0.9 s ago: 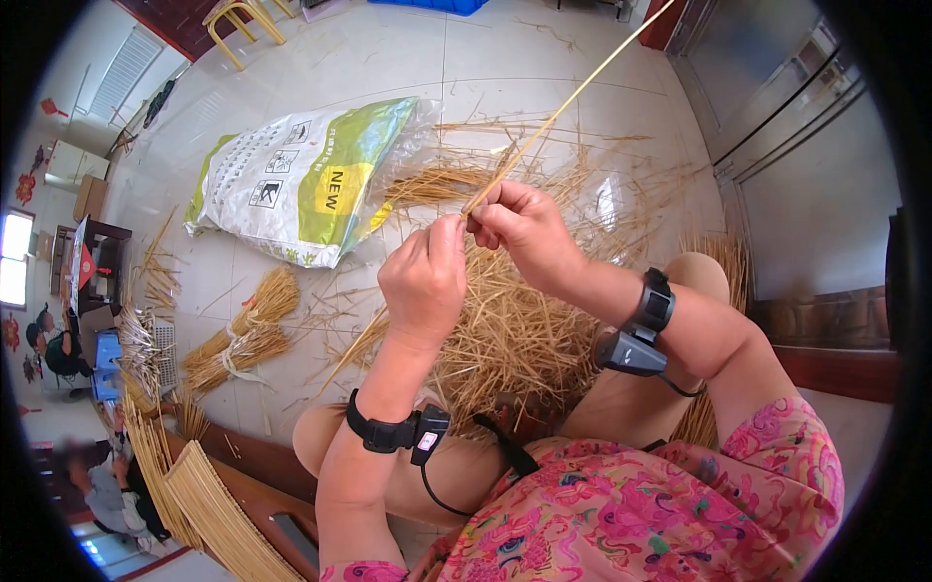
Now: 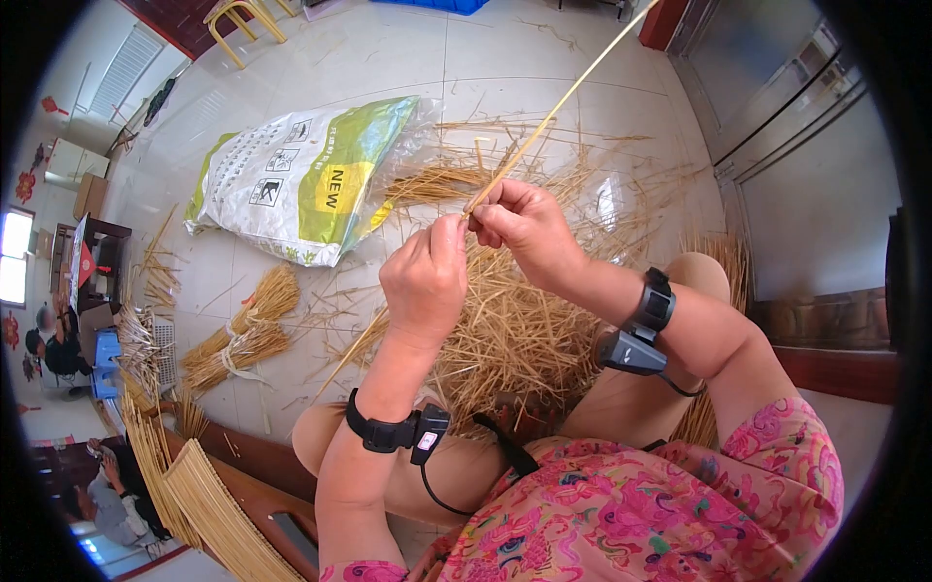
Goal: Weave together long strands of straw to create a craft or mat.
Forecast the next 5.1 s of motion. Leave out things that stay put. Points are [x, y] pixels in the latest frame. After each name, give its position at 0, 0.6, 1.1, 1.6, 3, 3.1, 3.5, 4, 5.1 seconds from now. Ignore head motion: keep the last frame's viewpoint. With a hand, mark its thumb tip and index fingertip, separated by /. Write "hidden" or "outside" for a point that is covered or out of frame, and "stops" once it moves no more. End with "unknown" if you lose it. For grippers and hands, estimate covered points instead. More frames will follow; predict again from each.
long straw stalk: [502, 172] [501, 172] [503, 174] [504, 173] [501, 174] [501, 174] [495, 173] [482, 194] [559, 109]
left hand: [461, 228]/[456, 224] [461, 227]/[453, 224] [462, 229]/[456, 224] [456, 231]/[454, 230] [453, 235]/[448, 233] [453, 234]/[449, 234] [455, 232]/[446, 236] [458, 237]/[451, 240] [362, 277]/[360, 277]
right hand: [479, 211]/[478, 214] [477, 212]/[478, 216] [481, 212]/[480, 216] [477, 217]/[477, 219] [477, 216]/[480, 224] [476, 214]/[473, 220] [474, 215]/[476, 223] [478, 216]/[476, 219] [598, 90]/[594, 90]

